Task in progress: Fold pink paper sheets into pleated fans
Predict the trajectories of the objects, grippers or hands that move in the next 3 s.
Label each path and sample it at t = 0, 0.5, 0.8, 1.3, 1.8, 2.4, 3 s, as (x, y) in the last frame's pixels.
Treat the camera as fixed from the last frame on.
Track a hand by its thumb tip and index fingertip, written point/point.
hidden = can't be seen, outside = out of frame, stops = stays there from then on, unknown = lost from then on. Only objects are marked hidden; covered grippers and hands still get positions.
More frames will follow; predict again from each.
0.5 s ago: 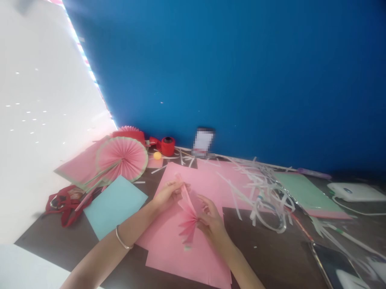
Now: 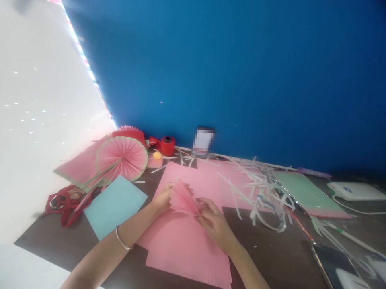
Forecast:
pleated pink paper with green edges: (185, 201) (185, 200) (190, 198) (191, 196) (191, 192) (194, 185) (204, 221)
right hand: (198, 214)/(203, 227) (198, 217)/(202, 229) (201, 213)/(204, 225) (200, 212)/(202, 223) (205, 210)/(203, 216) (199, 212)/(196, 202) (200, 219)/(197, 213)

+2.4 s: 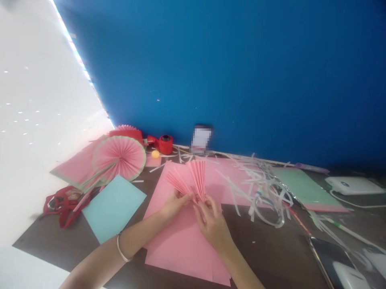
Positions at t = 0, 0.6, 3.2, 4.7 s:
pleated pink paper with green edges: (192, 183) (202, 219) (179, 193) (188, 187)
right hand: (197, 209)/(194, 199) (199, 216)/(195, 210) (198, 213)/(195, 217) (190, 216)/(187, 216)

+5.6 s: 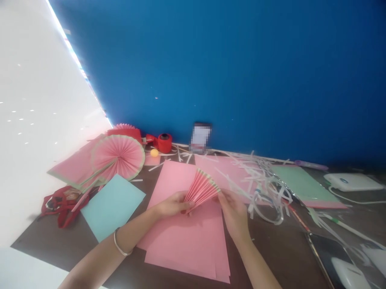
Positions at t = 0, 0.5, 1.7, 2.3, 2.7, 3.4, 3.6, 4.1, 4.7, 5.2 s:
pleated pink paper with green edges: (200, 190) (196, 183) (200, 191) (208, 220) (206, 219) (196, 196) (192, 188) (172, 205) (174, 215) (173, 211)
left hand: (196, 203)/(195, 205) (189, 189)/(190, 191) (188, 188)/(190, 184) (195, 214)/(198, 213) (192, 218)/(194, 204) (191, 201)/(193, 190) (190, 195)/(189, 187) (175, 178)/(173, 177) (173, 176)/(174, 182) (159, 164)/(163, 165)
right hand: (219, 193)/(218, 188) (217, 193)/(220, 194) (220, 193)/(223, 184) (196, 173)/(196, 176) (180, 170)/(181, 173) (190, 164)/(191, 158) (203, 178)/(203, 173) (204, 226)/(207, 230) (171, 203)/(170, 219) (172, 217)/(175, 224)

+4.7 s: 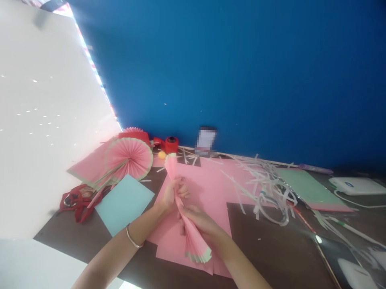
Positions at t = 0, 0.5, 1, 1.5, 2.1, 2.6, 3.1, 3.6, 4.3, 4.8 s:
pleated pink paper with green edges: (184, 214) (183, 210) (182, 208) (185, 207) (184, 207) (181, 200) (184, 193) (185, 191) (190, 175) (193, 192)
left hand: (182, 177)/(183, 183) (168, 166)/(172, 167) (155, 160)/(158, 165) (152, 160)/(155, 167) (152, 162)/(154, 168) (146, 161)/(147, 168) (161, 164)/(163, 163) (162, 164)/(166, 163) (181, 174)/(185, 174) (190, 170)/(188, 170)
right hand: (181, 202)/(180, 217) (182, 215)/(185, 222) (194, 226)/(195, 236) (205, 228)/(207, 243) (206, 232)/(211, 251) (204, 217)/(210, 231) (206, 213)/(209, 226) (208, 212)/(208, 220) (216, 211)/(210, 204) (216, 228)/(202, 217)

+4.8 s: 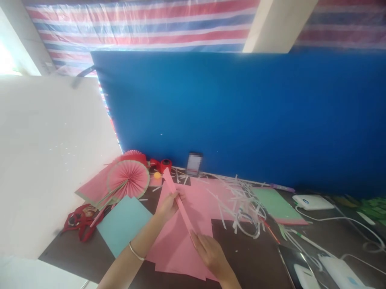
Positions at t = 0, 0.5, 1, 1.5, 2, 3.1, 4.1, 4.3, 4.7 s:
pleated pink paper with green edges: (182, 210) (188, 220) (189, 207) (189, 212) (190, 217) (184, 207) stops
left hand: (179, 190)/(179, 190) (170, 180)/(171, 184) (171, 182)/(175, 178) (179, 191)/(179, 191) (171, 188)/(172, 188) (181, 199)/(180, 195) (182, 204)/(181, 196) (182, 202)/(183, 203) (178, 197)/(181, 199)
right hand: (200, 241)/(189, 232) (219, 258)/(204, 247) (215, 242)/(211, 239) (208, 240)/(203, 249) (212, 242)/(208, 251) (201, 234)/(198, 238) (204, 236)/(202, 232) (206, 237)/(202, 232) (209, 243)/(198, 234)

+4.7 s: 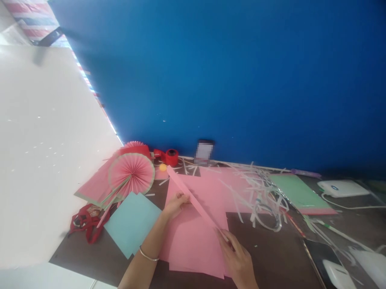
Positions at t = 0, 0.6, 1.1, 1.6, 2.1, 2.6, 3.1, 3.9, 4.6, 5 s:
pleated pink paper with green edges: (195, 201) (197, 206) (195, 203) (195, 205) (192, 207) (199, 211) (204, 209) (203, 212) (202, 216) (202, 211)
left hand: (189, 194)/(193, 195) (189, 194)/(191, 195) (189, 196)/(190, 194) (186, 190)/(189, 190) (187, 193)/(190, 189) (196, 212)/(200, 211) (197, 223)/(198, 231) (194, 229)/(197, 235) (193, 233)/(194, 239) (194, 219)/(188, 226)
right hand: (227, 241)/(214, 231) (220, 243)/(224, 223) (221, 239)/(221, 228) (219, 248)/(212, 237) (215, 252)/(208, 240) (232, 226)/(230, 224) (221, 204)/(216, 200) (218, 201)/(216, 200) (217, 204)/(215, 194) (220, 204)/(217, 196)

